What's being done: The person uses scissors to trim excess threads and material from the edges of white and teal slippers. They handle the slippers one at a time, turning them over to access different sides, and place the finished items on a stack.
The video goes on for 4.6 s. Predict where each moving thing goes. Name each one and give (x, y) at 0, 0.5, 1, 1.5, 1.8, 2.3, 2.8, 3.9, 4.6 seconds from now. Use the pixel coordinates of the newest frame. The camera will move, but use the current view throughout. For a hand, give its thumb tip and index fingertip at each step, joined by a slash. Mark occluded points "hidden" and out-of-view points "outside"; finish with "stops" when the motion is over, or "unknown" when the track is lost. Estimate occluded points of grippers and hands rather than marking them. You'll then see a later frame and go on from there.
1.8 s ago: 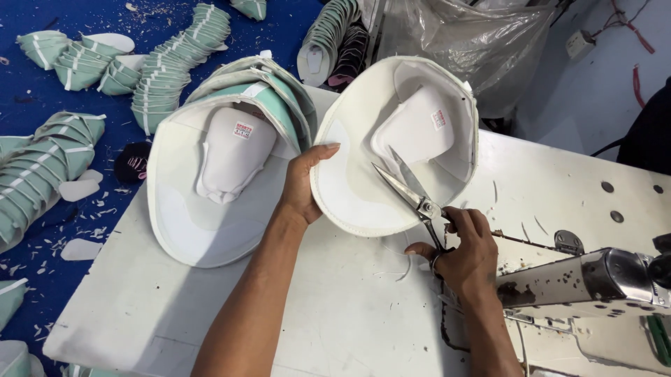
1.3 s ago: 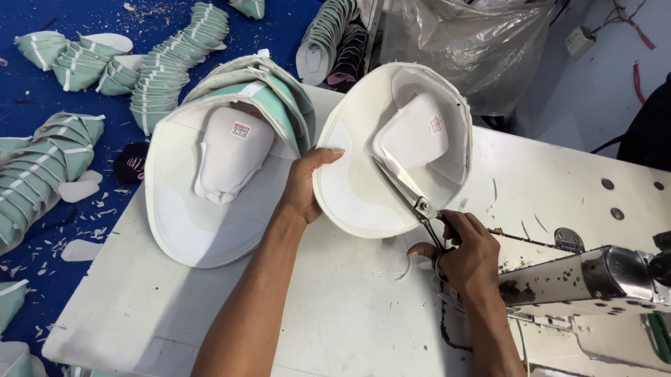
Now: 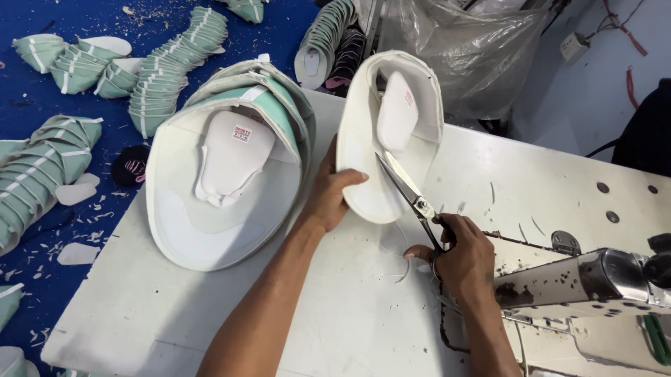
large metal scissors: (421, 207) (426, 206) (427, 207) (427, 207) (428, 205) (429, 204) (430, 202) (439, 200) (438, 200)
white and teal shoe upper: (390, 136) (392, 138) (385, 142) (387, 145) (389, 148) (392, 150) (393, 148) (411, 143) (407, 143)
left hand: (361, 178)/(354, 130) (376, 184)/(370, 149) (383, 187)/(368, 144) (390, 190)/(383, 156) (397, 196)/(383, 151) (408, 205)/(382, 150) (409, 206)/(384, 150) (406, 208)/(410, 175) (406, 208)/(407, 173)
right hand: (404, 255)/(440, 219) (410, 252)/(441, 218) (412, 252)/(444, 219) (414, 251)/(443, 218) (414, 249)/(443, 217) (417, 246)/(445, 215) (418, 241)/(445, 217) (424, 239)/(460, 210) (427, 236)/(450, 212)

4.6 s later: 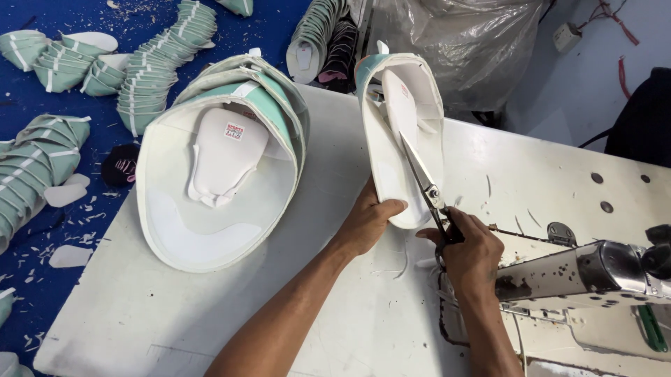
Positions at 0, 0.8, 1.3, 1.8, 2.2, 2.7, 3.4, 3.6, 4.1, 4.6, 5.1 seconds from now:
large metal scissors: (433, 196) (518, 188) (497, 183) (468, 190) (457, 191) (438, 194) (435, 195) (431, 197) stops
white and teal shoe upper: (402, 138) (447, 146) (429, 139) (399, 112) (401, 114) (387, 107) (386, 109) (384, 111) (387, 126) (399, 137) (395, 136)
left hand: (402, 204)/(402, 168) (406, 216)/(413, 172) (377, 167)/(380, 153) (362, 154)/(362, 140) (366, 157)/(365, 140) (360, 154)/(359, 136) (361, 154)/(360, 136) (360, 154)/(363, 138) (373, 164)/(369, 142) (385, 174)/(378, 149) (382, 174)/(377, 148)
right hand: (423, 231)/(446, 208) (465, 216)/(477, 204) (453, 213)/(470, 209) (429, 224)/(468, 208) (434, 221)/(463, 205) (424, 234)/(455, 204) (423, 232)/(452, 206) (419, 232)/(449, 206) (420, 233)/(446, 204) (428, 228)/(447, 201) (426, 228)/(445, 204)

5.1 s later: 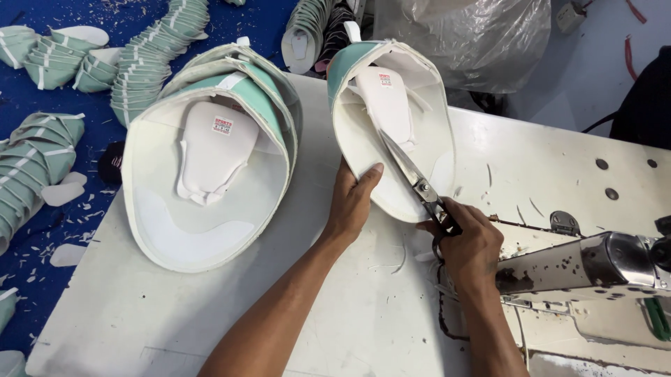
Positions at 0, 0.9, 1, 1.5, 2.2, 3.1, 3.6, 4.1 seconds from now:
large metal scissors: (425, 191) (510, 176) (511, 177) (511, 179) (522, 181) (520, 179) (510, 181) (508, 188)
white and teal shoe upper: (392, 128) (427, 151) (427, 147) (434, 142) (431, 173) (428, 101) (439, 125) (450, 122)
left hand: (379, 167)/(373, 141) (397, 181)/(383, 156) (391, 176)/(381, 156) (395, 178)/(386, 155) (404, 178)/(379, 129) (372, 173)/(377, 145) (357, 170)/(369, 145) (353, 172)/(371, 148)
right hand: (425, 223)/(445, 197) (449, 212)/(468, 188) (448, 212)/(466, 190) (453, 207)/(467, 189) (472, 204)/(472, 189) (476, 204)/(480, 196) (473, 200)/(479, 203) (463, 207)/(479, 202)

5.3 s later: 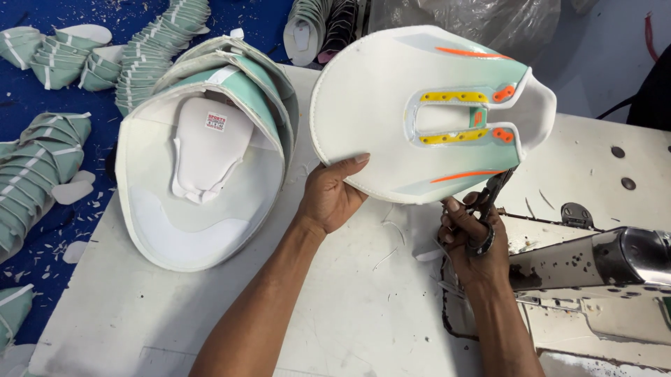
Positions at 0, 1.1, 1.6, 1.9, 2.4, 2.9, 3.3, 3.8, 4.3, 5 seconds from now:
large metal scissors: (497, 182) (489, 183) (486, 182) (486, 182) (486, 180) (489, 182) (489, 182) (488, 181) (484, 183) (476, 182)
white and teal shoe upper: (430, 115) (396, 97) (399, 99) (402, 101) (391, 124) (382, 107) (381, 101) (385, 98) hidden hidden
left hand: (363, 158)/(373, 132) (340, 142)/(344, 119) (339, 145)/(343, 120) (338, 144)/(345, 122) (345, 142)/(349, 124) (363, 147)/(371, 137) (353, 154)/(357, 159) (349, 158)/(339, 143) (371, 155)/(363, 133) (274, 127)/(260, 130)
right hand: (450, 203)/(468, 200) (451, 204)/(463, 202) (450, 205)/(461, 203) (450, 204)/(461, 204) (450, 204)/(461, 204) (452, 205)/(463, 204) (454, 204)/(464, 204) (453, 204)/(462, 204) (449, 206)/(459, 204) (444, 207)/(452, 204)

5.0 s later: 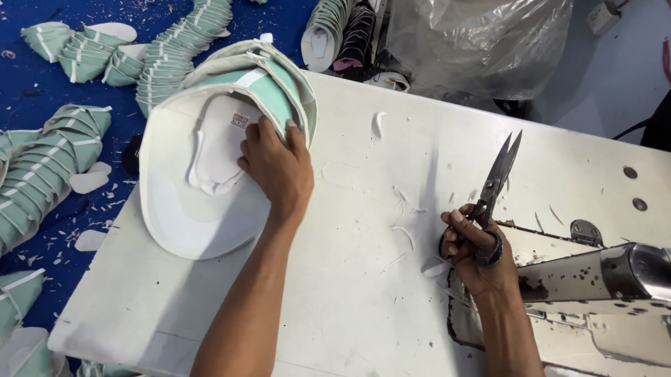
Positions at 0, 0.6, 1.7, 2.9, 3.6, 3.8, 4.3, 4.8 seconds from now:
large metal scissors: (490, 192) (540, 189) (509, 183) (459, 188) (446, 196) (437, 196) (434, 198) (431, 199)
white and teal shoe upper: (218, 163) (442, 95) (402, 118) (406, 126) (406, 116) (406, 120) (405, 131) (399, 141)
left hand: (294, 127)/(280, 129) (407, 192)/(414, 186) (358, 146)/(360, 163) (348, 157)/(347, 131) (339, 153)/(335, 127) (337, 153)/(338, 126) (340, 153)/(345, 129) (344, 154)/(349, 130)
right hand: (457, 214)/(464, 212) (507, 208)/(502, 209) (463, 211)/(479, 208) (431, 224)/(471, 195) (420, 244)/(468, 200) (418, 246)/(459, 199) (415, 248)/(453, 200) (420, 243)/(456, 203)

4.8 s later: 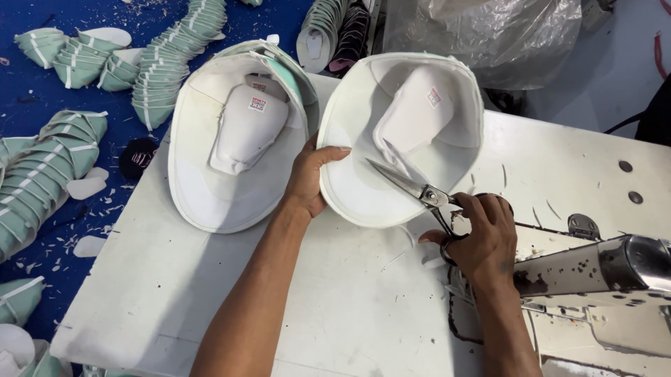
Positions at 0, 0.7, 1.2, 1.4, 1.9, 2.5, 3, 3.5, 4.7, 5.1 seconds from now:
left hand: (344, 152)/(348, 128) (349, 154)/(353, 135) (349, 153)/(354, 138) (348, 153)/(354, 137) (349, 155)/(352, 132) (372, 164)/(366, 127) (378, 165)/(372, 133) (385, 168)/(378, 140) (398, 172)/(391, 146) (402, 177)/(397, 150)

